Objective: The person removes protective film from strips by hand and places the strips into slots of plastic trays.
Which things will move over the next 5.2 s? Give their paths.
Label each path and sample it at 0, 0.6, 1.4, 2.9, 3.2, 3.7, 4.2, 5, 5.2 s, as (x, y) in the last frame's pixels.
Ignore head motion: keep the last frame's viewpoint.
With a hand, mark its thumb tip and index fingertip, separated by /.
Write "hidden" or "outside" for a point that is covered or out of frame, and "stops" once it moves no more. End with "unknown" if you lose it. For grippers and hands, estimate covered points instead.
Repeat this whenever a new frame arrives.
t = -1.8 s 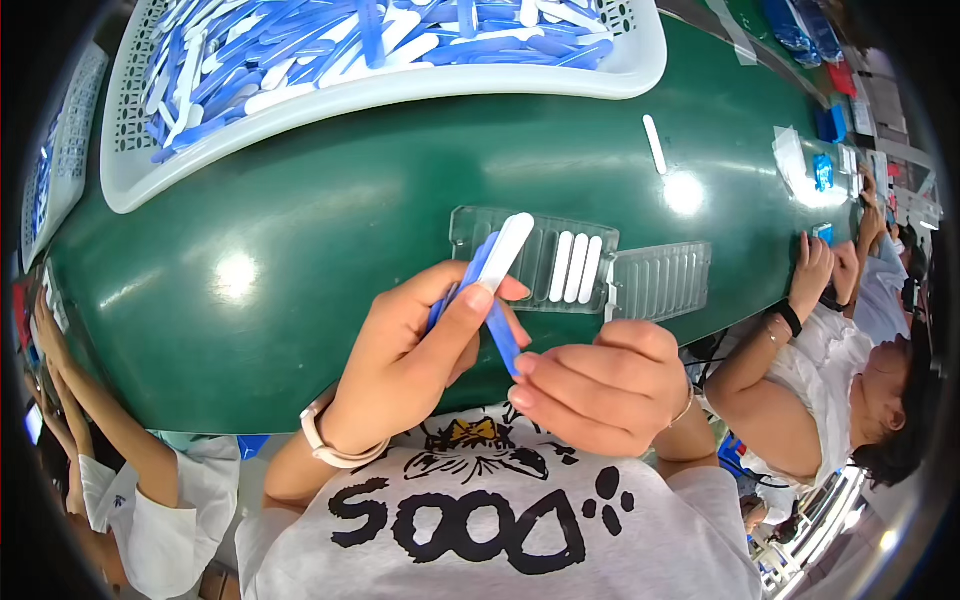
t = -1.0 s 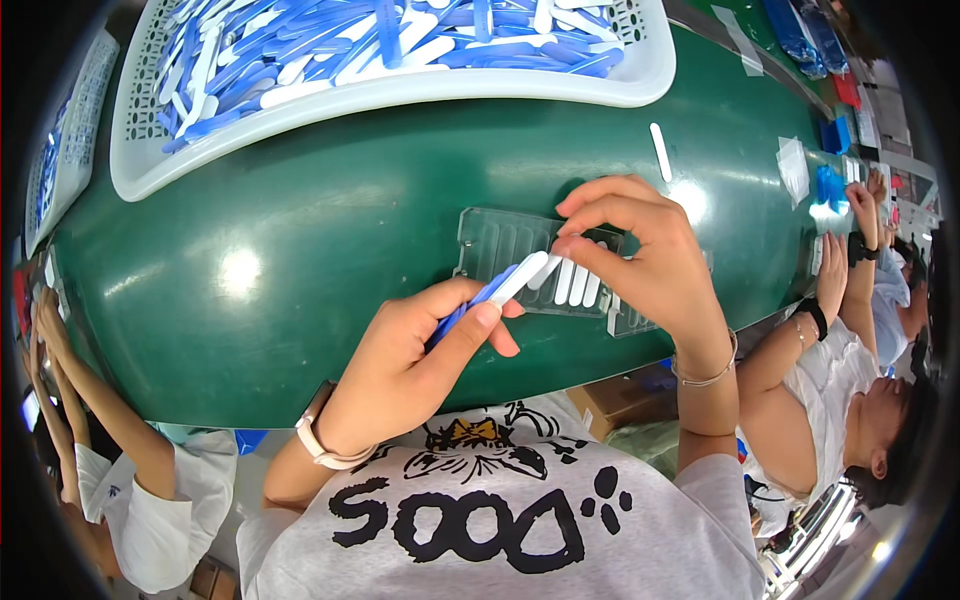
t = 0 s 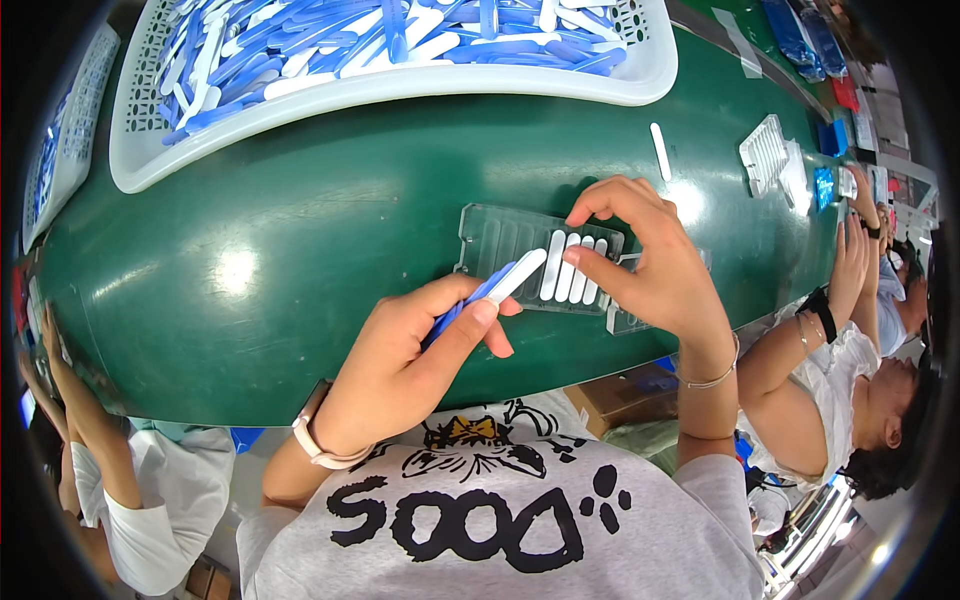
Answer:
bunch of blue and white strips: (483, 297) (489, 293) (461, 258) (432, 300) (413, 289) (460, 297) (461, 285) (448, 316) (445, 310)
blue and white strip: hidden (543, 286) (540, 264) stops
blue and white strip: hidden hidden (490, 240) (517, 294) (514, 261) stops
blue and white strip: hidden hidden hidden hidden hidden (493, 277) (512, 273) (503, 258) (502, 255)
left hand: (487, 307)/(507, 312) (502, 302)/(526, 307) (469, 265)/(505, 267) (455, 308)/(485, 288) (421, 292)/(453, 257) (477, 297)/(478, 309) (484, 292)/(509, 317) (483, 319)/(471, 339) (481, 310)/(455, 330)
right hand: (575, 256)/(581, 231) (579, 284)/(582, 263) (610, 225)/(602, 212) (548, 300)/(563, 279) (526, 253)/(558, 229) (530, 259)/(545, 213) (545, 250)/(544, 235) (517, 238)/(540, 197) (529, 206)/(536, 175)

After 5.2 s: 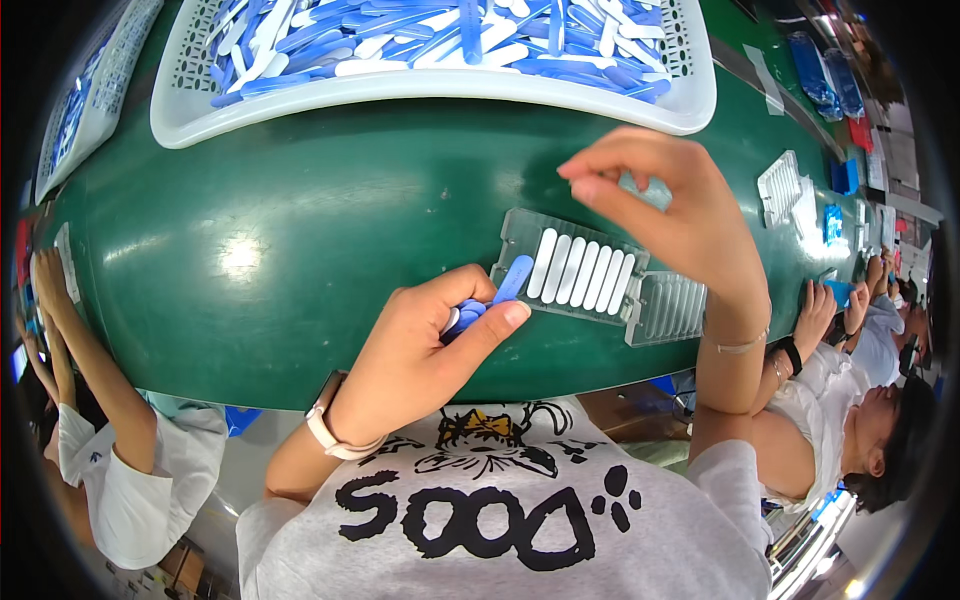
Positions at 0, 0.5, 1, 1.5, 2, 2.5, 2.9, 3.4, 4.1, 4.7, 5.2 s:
bunch of blue and white strips: (480, 307) (442, 258) (462, 273) (469, 269) (517, 301) (570, 309) (571, 306) (607, 325) (653, 347) (619, 374) (621, 323)
blue and white strip: hidden (546, 231) (522, 261) stops
blue and white strip: hidden hidden hidden (495, 256) (558, 292) (664, 314) (646, 314) (648, 309) (651, 300) (633, 305) (650, 305)
blue and white strip: hidden hidden hidden hidden hidden hidden (569, 299) (617, 312) (712, 318) (649, 308) (657, 309)
left hand: (515, 310)/(486, 328) (456, 265)/(475, 249) (478, 279)/(486, 296) (484, 284)/(490, 298) (540, 304)/(539, 329) (585, 330)/(600, 309) (592, 316)/(600, 302) (624, 340)/(623, 345) (653, 371)/(629, 374) (585, 370)/(580, 360) (619, 342)/(613, 331)
right hand: (570, 216)/(576, 189) (561, 279)/(567, 277) (540, 306)/(532, 265) (557, 259)/(563, 211) (595, 298)/(582, 276) (684, 300)/(689, 294) (656, 297)/(665, 280) (636, 303)/(632, 294) (712, 306)/(715, 296) (656, 306)/(662, 275) (647, 302)/(655, 255)

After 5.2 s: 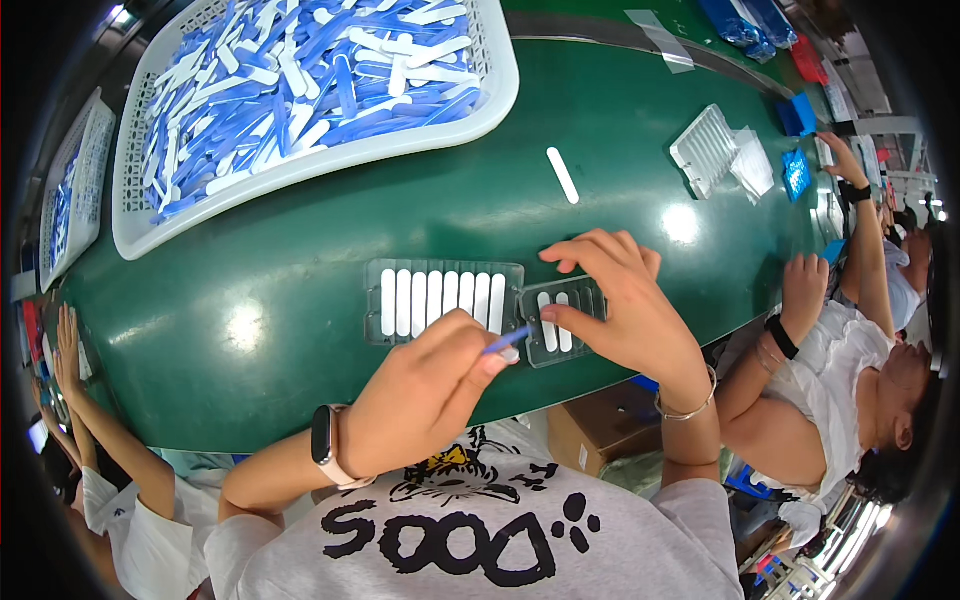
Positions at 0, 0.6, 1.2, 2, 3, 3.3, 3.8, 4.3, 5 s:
bunch of blue and white strips: (502, 346) (524, 352) (518, 338) (520, 355) (548, 379) (543, 381) (507, 371) (542, 402) (538, 392)
blue and white strip: hidden (532, 334) (579, 318) stops
blue and white strip: hidden hidden (524, 324) (527, 339) (587, 317) stops
blue and white strip: hidden hidden hidden hidden (557, 375) (555, 380) (585, 338) (611, 372) (598, 304)
left hand: (499, 367)/(500, 355) (537, 361)/(555, 364) (529, 350)/(545, 363) (528, 361)/(547, 379) (538, 372)/(567, 385) (539, 362)/(564, 397) (547, 369)/(546, 376) (593, 406)/(580, 419) (559, 393)/(574, 397)
right hand: (556, 317)/(552, 266) (559, 331)/(555, 316) (596, 355)/(600, 344) (572, 360)/(572, 319) (588, 339)/(588, 294) (573, 377)/(573, 362) (618, 332)/(631, 331) (626, 378)/(637, 371) (605, 317)/(604, 290)

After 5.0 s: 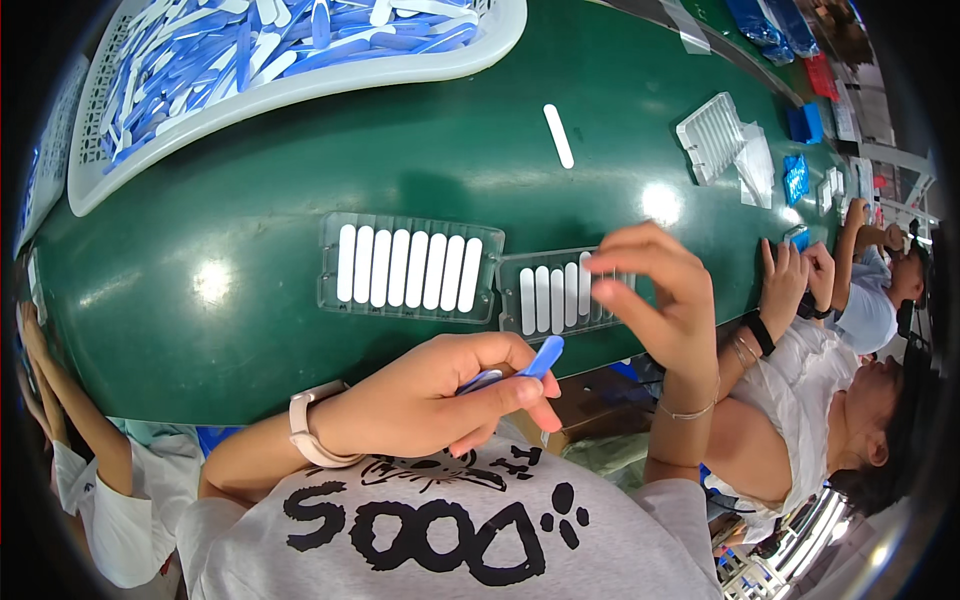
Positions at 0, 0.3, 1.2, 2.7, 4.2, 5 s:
bunch of blue and white strips: (510, 375) (493, 397) (506, 375) (501, 352) hidden (504, 329)
blue and white strip: (540, 361) (586, 413) (574, 408) (597, 287) stops
blue and white strip: hidden hidden hidden (593, 359) (626, 276) (611, 283)
left hand: (534, 379)/(549, 383) (551, 415)/(537, 431) (563, 401)/(538, 415) (565, 372)/(537, 380) (549, 342)/(572, 293) (535, 318)/(555, 261)
right hand: (590, 297)/(593, 267) (597, 405)/(599, 385) (606, 438)/(607, 412) (592, 378)/(597, 349) (612, 301)/(630, 290) (586, 340)/(607, 300)

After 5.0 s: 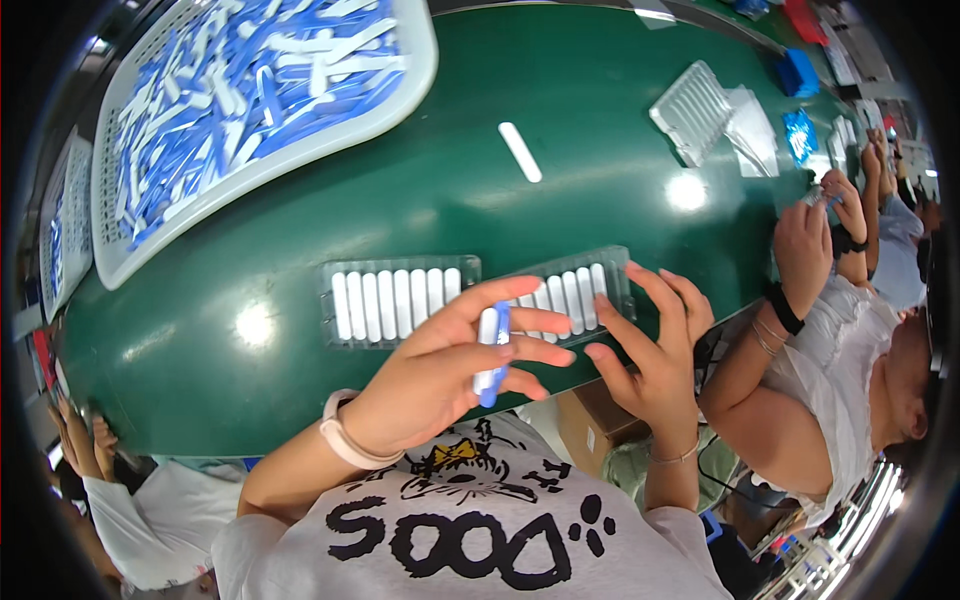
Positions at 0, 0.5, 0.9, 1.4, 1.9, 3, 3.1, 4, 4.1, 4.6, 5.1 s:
bunch of blue and white strips: (492, 352) (560, 386) (527, 364) (270, 319) (406, 277) hidden hidden hidden hidden hidden hidden
clear plastic slotted tray: (399, 303) (399, 303) (399, 303) (399, 303) (489, 260) (480, 262) stops
clear plastic slotted tray: (564, 298) (564, 298) (564, 298) (563, 306) (627, 234) stops
white strip with clear film: (519, 151) (519, 151) (519, 151) (519, 151) (519, 151) (274, 363) (293, 368) (281, 426) (282, 419) (290, 418) (268, 426)
blue and white strip: (402, 303) (402, 303) (402, 303) (402, 303) (500, 260) (484, 262) stops
blue and white strip: (387, 304) (387, 304) (387, 304) (387, 304) (483, 266) (468, 269) stops
blue and white strip: (370, 306) (370, 306) (370, 306) (370, 306) (468, 277) (449, 277) stops
blue and white strip: (355, 304) (355, 304) (355, 304) (355, 304) (450, 278) (431, 281) stops
blue and white strip: (341, 306) (341, 306) (341, 306) (341, 306) (432, 282) (418, 288) stops
blue and white strip: hidden (594, 382) (616, 289) (608, 294) hidden hidden hidden hidden hidden hidden hidden
left hand: (517, 339)/(539, 279) (574, 391)/(591, 421) (535, 377)/(504, 407) (305, 313)/(294, 330) (438, 297)/(392, 301) (298, 389)/(299, 391) (306, 387)/(298, 390) (278, 423)/(262, 427) (281, 426)/(261, 429) (290, 423)/(271, 427) (271, 427)/(255, 430)
right hand: (592, 351)/(607, 307) (591, 389)/(584, 360) (624, 279)/(635, 268) (596, 336)/(603, 235) (593, 208)/(601, 166) (299, 407)/(297, 344) (297, 409)/(293, 327) (329, 425)/(310, 424) (331, 414)/(312, 414) (333, 414)/(325, 415) (327, 421)/(292, 418)

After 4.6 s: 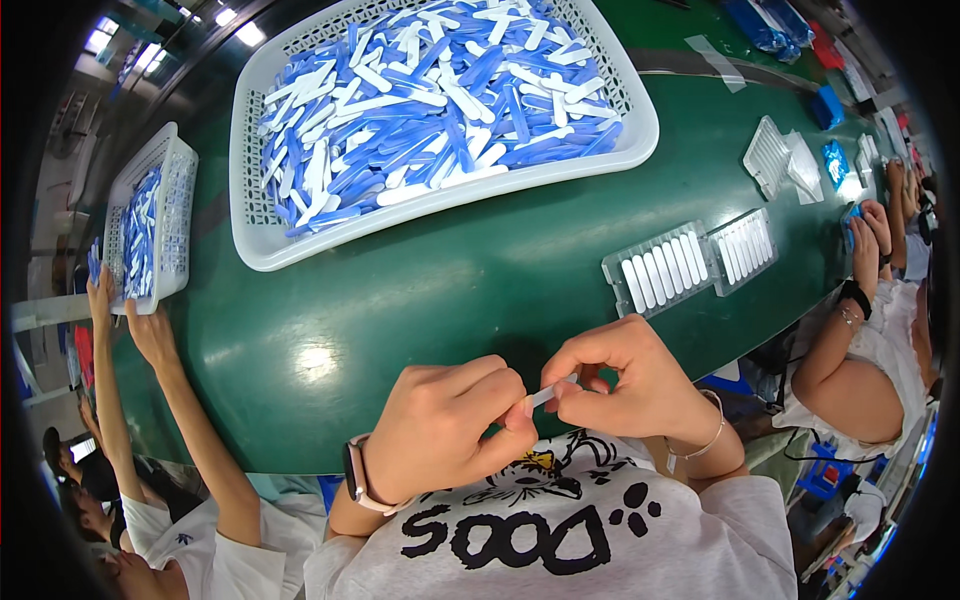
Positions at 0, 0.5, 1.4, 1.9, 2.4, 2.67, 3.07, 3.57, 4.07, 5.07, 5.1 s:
bunch of blue and white strips: hidden hidden hidden hidden hidden hidden (445, 402) (415, 401) (382, 400) hidden hidden
white strip with clear film: (546, 393) (539, 397) (541, 405) (548, 386) (530, 374) (524, 377) (512, 383) (516, 399) (449, 358) (495, 390) (497, 391)
left hand: (518, 409)/(498, 414) (502, 413)/(485, 418) (508, 416)/(492, 423) (519, 411)/(505, 416) (511, 399)/(495, 405) (513, 400)/(495, 404) (482, 373)/(472, 394) (478, 382)/(469, 399) (414, 368)/(412, 380) (462, 386)/(448, 395) (463, 388)/(449, 397)
right hand: (561, 396)/(553, 398) (573, 395)/(541, 396) (573, 401)/(548, 405) (583, 364)/(561, 337) (559, 373)/(563, 354) (552, 368)/(555, 360) (548, 391)/(553, 383) (564, 414)/(568, 411) (556, 400)/(560, 389) (532, 387)/(547, 379) (535, 394)/(551, 385)

